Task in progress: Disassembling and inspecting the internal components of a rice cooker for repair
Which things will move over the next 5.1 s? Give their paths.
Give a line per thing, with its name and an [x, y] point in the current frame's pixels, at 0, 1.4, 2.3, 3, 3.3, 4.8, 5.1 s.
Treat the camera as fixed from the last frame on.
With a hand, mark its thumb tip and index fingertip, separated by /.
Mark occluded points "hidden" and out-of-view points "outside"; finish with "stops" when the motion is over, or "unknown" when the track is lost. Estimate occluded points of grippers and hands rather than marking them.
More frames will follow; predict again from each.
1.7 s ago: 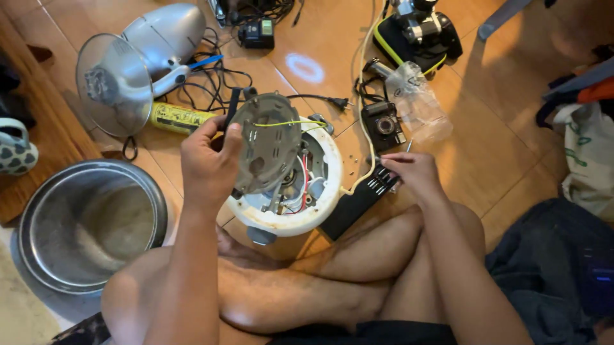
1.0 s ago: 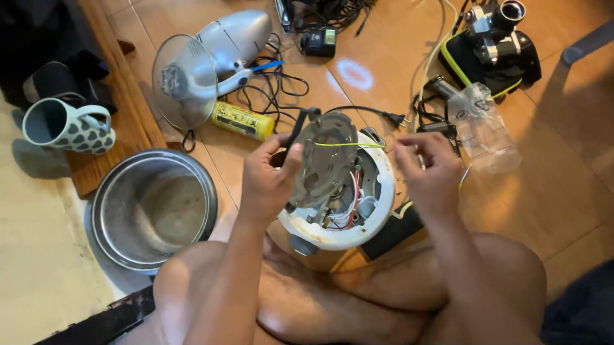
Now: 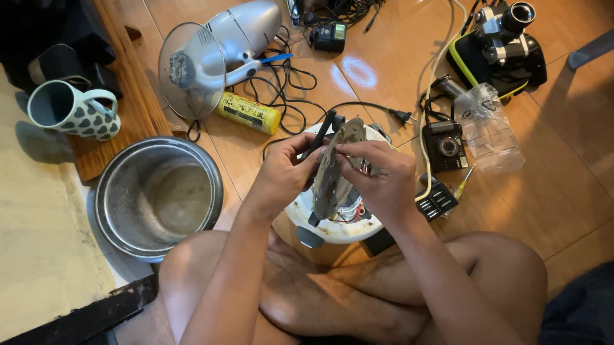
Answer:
left hand: [328, 146]/[334, 146] [333, 150]/[340, 151] [331, 161]/[334, 160] [339, 160]/[341, 157] [334, 159]/[336, 157] stops
right hand: [335, 155]/[337, 151] [343, 159]/[345, 153] [343, 166]/[342, 160] [341, 165]/[341, 160] [341, 166]/[342, 160] [337, 166]/[335, 162] [336, 168]/[338, 158]

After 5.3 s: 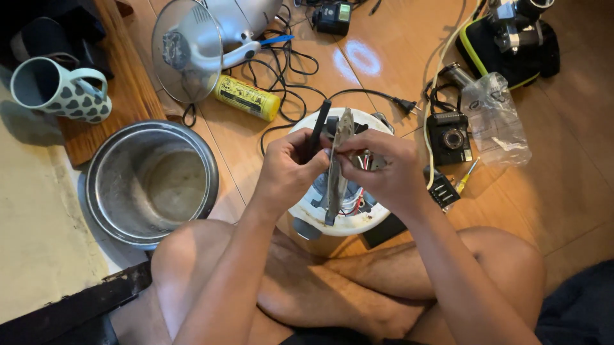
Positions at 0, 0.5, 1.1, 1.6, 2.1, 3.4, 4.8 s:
round gray metal base plate: [338, 167] [335, 164] [332, 166] [327, 165] [307, 159] stops
black precision screwdriver: [319, 126] [310, 118] [306, 120] [297, 124] [257, 156] [385, 171] [354, 184]
left hand: [332, 152]/[333, 146] [324, 148]/[327, 144] [320, 147]/[323, 147] [314, 147]/[317, 150] [294, 169]/[288, 165] [397, 183]/[403, 178] [372, 203]/[369, 195]
right hand: [334, 159]/[336, 149] [330, 155]/[332, 148] [327, 154]/[327, 147] [335, 156]/[333, 147] [435, 164]/[431, 157] [398, 178]/[394, 174] [375, 201]/[378, 197]

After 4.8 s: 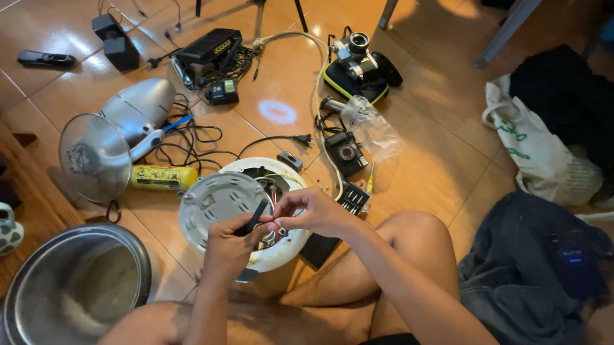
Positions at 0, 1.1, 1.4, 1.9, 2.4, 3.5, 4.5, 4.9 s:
black precision screwdriver: [255, 217] [235, 204] [230, 202] [240, 196] [329, 231] [314, 215] [168, 227] [159, 230]
yellow-green ground wire: hidden [262, 179] [286, 182] stops
left hand: [274, 227]/[272, 221] [265, 212]/[262, 207] [260, 210]/[256, 204] [264, 207]/[266, 203] [349, 247]/[349, 245] [323, 226]/[321, 219] [196, 223]/[189, 237] [182, 224]/[181, 246]
right hand: [274, 224]/[276, 219] [276, 205]/[279, 199] [303, 178]/[313, 163] [366, 202]/[365, 200] [354, 254]/[349, 242] [352, 240]/[350, 228] [328, 169]/[322, 160] [297, 215]/[293, 192]

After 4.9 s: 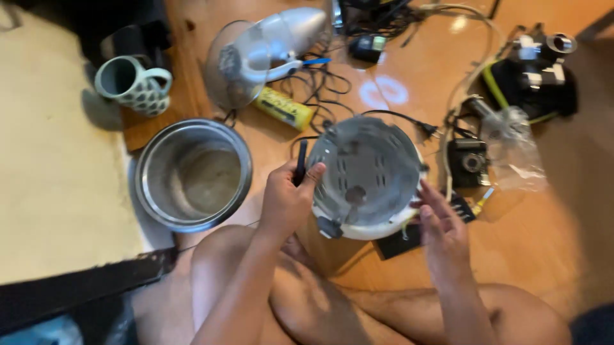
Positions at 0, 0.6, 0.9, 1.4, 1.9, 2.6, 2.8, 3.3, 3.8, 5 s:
round gray metal base plate: [365, 172] [420, 190] [470, 197] [491, 210] [482, 205] [515, 211] [532, 200] [485, 171] [473, 161] [477, 164]
black precision screwdriver: [300, 161] [356, 141] [291, 134] [373, 177] [368, 174] [328, 142] [334, 139] [442, 239] [433, 234] hidden
black screwdriver bit case: [413, 233] [413, 233] [413, 233] [413, 233] [413, 233] [413, 233] [413, 233] [431, 222] [421, 223] [412, 242]
left hand: [321, 166]/[312, 185] [383, 146]/[372, 168] [308, 142]/[308, 141] [372, 183]/[363, 181] [364, 184]/[355, 182] [340, 157]/[337, 148] [348, 154]/[340, 145] [426, 253]/[430, 234] [418, 247]/[414, 232] [403, 262]/[405, 244]
right hand: [424, 209]/[424, 183] [454, 244]/[455, 227] [487, 242]/[496, 231] [506, 247]/[518, 239] [497, 240]/[512, 234] [543, 241]/[559, 236] [546, 232]/[562, 229] [504, 198]/[519, 195] [495, 188]/[511, 184] [458, 240]/[460, 236]

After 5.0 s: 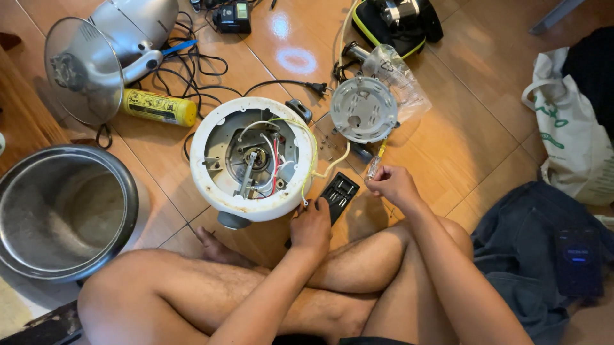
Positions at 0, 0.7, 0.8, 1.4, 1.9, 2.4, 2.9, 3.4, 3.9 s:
right hand: [370, 187]/[371, 182] [349, 187]/[346, 184] [355, 171]/[354, 166] [350, 189]/[349, 185] [352, 189]/[351, 185] [354, 191]/[355, 185] [352, 190]/[350, 182] stops

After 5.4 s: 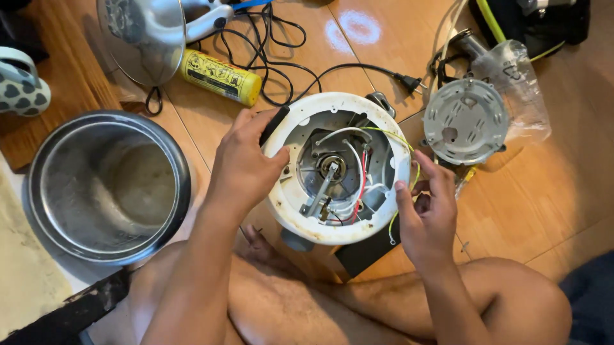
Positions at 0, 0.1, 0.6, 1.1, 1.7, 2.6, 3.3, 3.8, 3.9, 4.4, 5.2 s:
black precision screwdriver: [273, 126] [269, 124] [311, 159] [334, 156] [338, 160] [319, 173] [347, 214] [309, 167] [326, 185] [356, 210] [323, 203]
white rice cooker body: [336, 170] [334, 171] [331, 188] stops
yellow-green ground wire: [411, 151] [411, 151] [426, 156] [420, 146] [406, 141] [337, 227] [356, 189] [327, 136] [339, 148] [358, 165] [341, 162]
left hand: [285, 148]/[282, 111] [282, 153]/[275, 107] [305, 166]/[308, 137] [318, 159]/[333, 153] [320, 161]/[338, 150] [325, 180]/[326, 168] [358, 237]/[368, 227] [313, 171]/[325, 156] [342, 197]/[338, 174] [351, 227]/[341, 220] [333, 215]/[329, 211]
right hand: [402, 182]/[416, 153] [402, 182]/[418, 153] [444, 182]/[444, 172] [430, 202]/[437, 164] [416, 194]/[421, 180] [367, 275]/[378, 257] [363, 282]/[360, 270] [369, 247]/[378, 223] [362, 243]/[371, 220] [362, 240]/[362, 224] [364, 237]/[360, 229]

